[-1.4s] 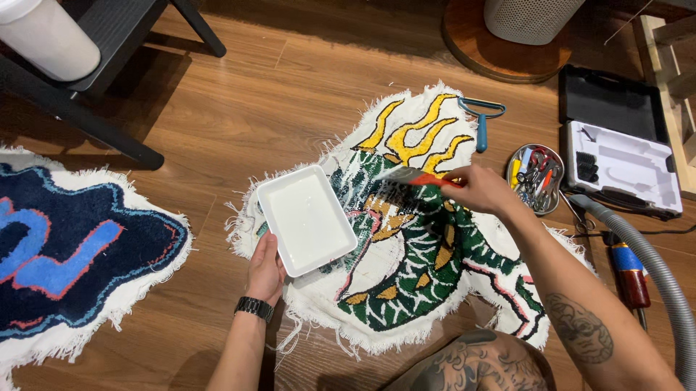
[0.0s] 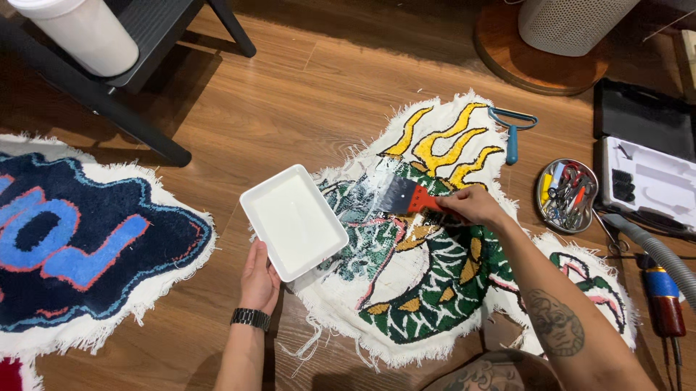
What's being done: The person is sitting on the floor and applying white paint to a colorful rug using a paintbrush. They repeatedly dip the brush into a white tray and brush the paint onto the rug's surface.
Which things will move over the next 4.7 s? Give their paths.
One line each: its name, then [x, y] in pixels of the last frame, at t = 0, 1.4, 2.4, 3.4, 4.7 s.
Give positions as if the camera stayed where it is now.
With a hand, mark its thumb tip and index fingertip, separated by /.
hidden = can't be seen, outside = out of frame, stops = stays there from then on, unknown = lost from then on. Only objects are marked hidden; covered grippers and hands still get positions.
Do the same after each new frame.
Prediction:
white rectangular plastic tray: [294, 222] [288, 225] [291, 228] [287, 228] [305, 237]
red-handled metal scraper: [418, 200] [450, 209] [479, 217] [441, 180] [488, 232]
left hand: [260, 247]/[262, 236] [255, 253]/[259, 244] [262, 251]/[259, 242] [257, 250]/[256, 241] [273, 258]/[271, 246]
right hand: [436, 201]/[447, 214] [473, 215]/[488, 227] [503, 217]/[520, 229] [467, 178]/[493, 194] [517, 233]/[520, 247]

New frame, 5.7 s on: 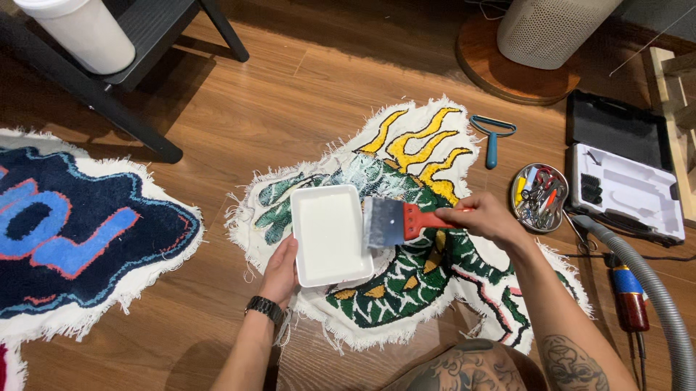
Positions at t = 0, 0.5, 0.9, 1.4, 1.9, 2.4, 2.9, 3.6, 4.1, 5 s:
white rectangular plastic tray: [331, 235] [363, 234] [364, 232] [345, 208] [311, 211] [303, 221] [307, 222] [308, 224] [304, 233] [302, 237]
red-handled metal scraper: [408, 222] [395, 237] [412, 214] [423, 192] [447, 228] [410, 229] [435, 230] [435, 257] [432, 273] [407, 309]
left hand: [292, 242]/[297, 235] [320, 239]/[326, 233] [323, 236]/[330, 229] [310, 221]/[311, 213] [277, 226]/[278, 219] [269, 239]/[272, 231] [271, 240]/[275, 231] [273, 242]/[277, 234] [266, 254]/[271, 245] [263, 254]/[267, 243]
right hand: [440, 212]/[454, 225] [420, 227]/[436, 237] [443, 214]/[456, 227] [455, 200]/[465, 216] [479, 230]/[489, 243] [435, 238]/[443, 250] [462, 239]/[468, 254] [462, 260]/[471, 271] [463, 279]/[470, 296] [432, 319]/[439, 340]

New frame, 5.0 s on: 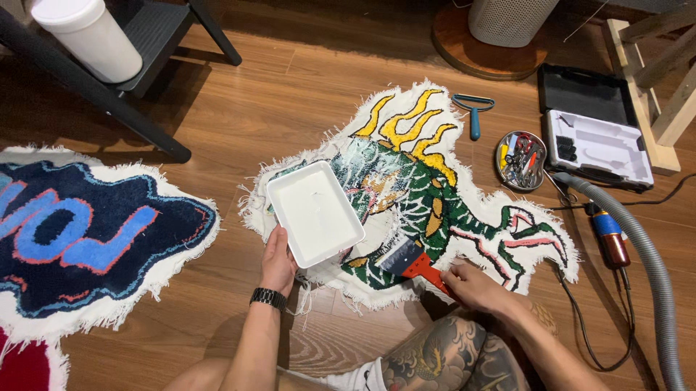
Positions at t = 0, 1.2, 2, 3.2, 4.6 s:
white rectangular plastic tray: [315, 213] [287, 213] [285, 216] [279, 216] [263, 213]
red-handled metal scraper: [418, 265] [393, 247] [382, 243] [383, 241] [342, 212]
left hand: [282, 231]/[283, 222] [257, 234]/[258, 227] [254, 236]/[256, 230] [249, 238]/[251, 231] [232, 240]/[234, 233]
right hand: [441, 270]/[449, 288] [420, 258]/[431, 274] [411, 247]/[418, 258] [415, 262]/[399, 244] [325, 211]/[335, 201]

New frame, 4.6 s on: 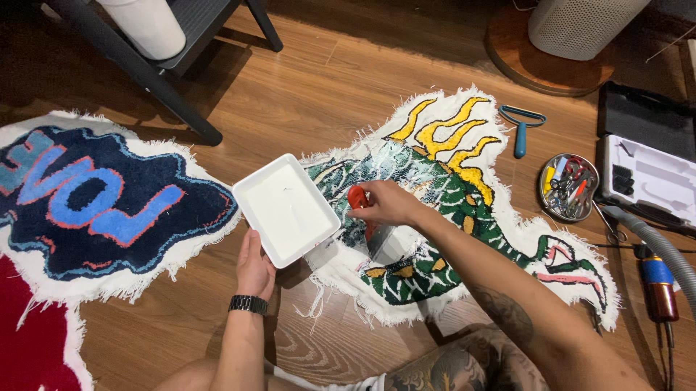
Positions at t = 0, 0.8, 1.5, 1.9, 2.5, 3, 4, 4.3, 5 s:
white rectangular plastic tray: [286, 210] [268, 211] [266, 211] [269, 211] [275, 212] [279, 212] [288, 216] [264, 224] [251, 243]
red-handled metal scraper: [368, 223] [379, 186] [362, 195] [383, 171] [377, 190] [381, 189] [450, 176] [433, 197] [438, 208]
left hand: [253, 234]/[255, 225] [236, 238]/[240, 228] [234, 238]/[237, 228] [238, 235]/[240, 227] [243, 232]/[245, 226] [249, 234]/[250, 229] [260, 236]/[264, 231] [242, 243]/[242, 239] [238, 249]/[239, 263]
right hand: [349, 219]/[361, 210] [364, 150]/[373, 161] [341, 164]/[362, 165] [381, 136]/[388, 147] [372, 150]/[380, 162] [380, 148]/[387, 160] [491, 173]/[492, 179] [468, 200]/[465, 195] [468, 221]/[469, 215]

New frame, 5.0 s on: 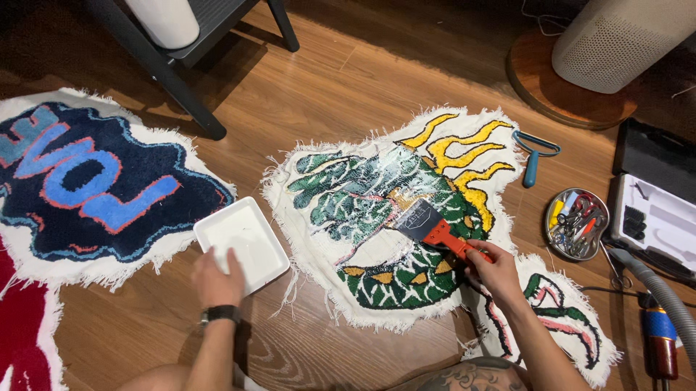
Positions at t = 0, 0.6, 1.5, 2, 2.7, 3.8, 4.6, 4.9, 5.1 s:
red-handled metal scraper: [437, 232] [437, 228] [480, 198] [453, 180] [448, 158] [442, 156] [435, 167] [454, 169] [423, 189]
left hand: [226, 251]/[225, 265] [337, 294]/[311, 267] [341, 300]/[310, 270] stops
right hand: [467, 251]/[468, 243] [451, 246]/[459, 235] [501, 209]/[503, 195] [470, 191]/[474, 181] [463, 154]/[474, 148] [451, 154]/[468, 153] [443, 174]/[455, 174] [466, 176]/[479, 179] [441, 192]/[444, 186]

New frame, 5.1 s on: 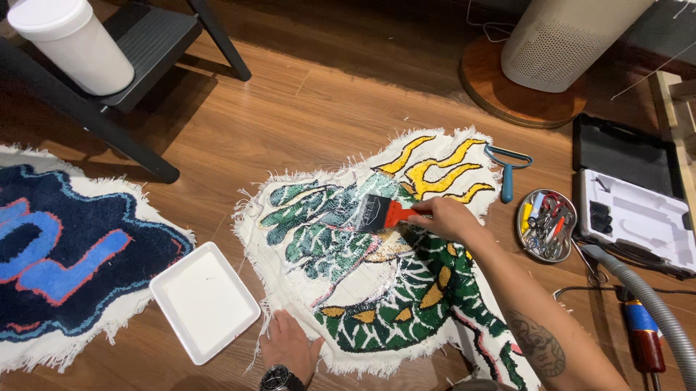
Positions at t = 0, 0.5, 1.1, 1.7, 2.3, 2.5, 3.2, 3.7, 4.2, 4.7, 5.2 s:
white rectangular plastic tray: [204, 302] [204, 302] [204, 302] [204, 302] [204, 302] [208, 302] [221, 291] [306, 260] [365, 252] [381, 262] [387, 269]
red-handled metal scraper: [390, 214] [409, 227] [445, 247] [458, 259] [378, 260] [373, 260] [378, 259] [396, 239] [433, 258] [437, 269] [419, 277]
left hand: [321, 338]/[281, 311] [322, 339]/[282, 312] [312, 334]/[278, 304] [289, 337]/[263, 309] [162, 315]/[162, 317] [184, 314]/[187, 318] [189, 309]/[188, 306] [262, 269]/[263, 264] [319, 254]/[321, 253] [333, 264]/[337, 250] [339, 269]/[343, 256]
right hand: [408, 216]/[411, 208] [433, 228]/[430, 218] [466, 254]/[463, 244] [481, 270]/[481, 255] [404, 279]/[402, 251] [399, 277]/[399, 253] [405, 275]/[405, 251] [430, 262]/[427, 235] [474, 274]/[478, 254] [478, 284]/[477, 253] [457, 294]/[456, 265]

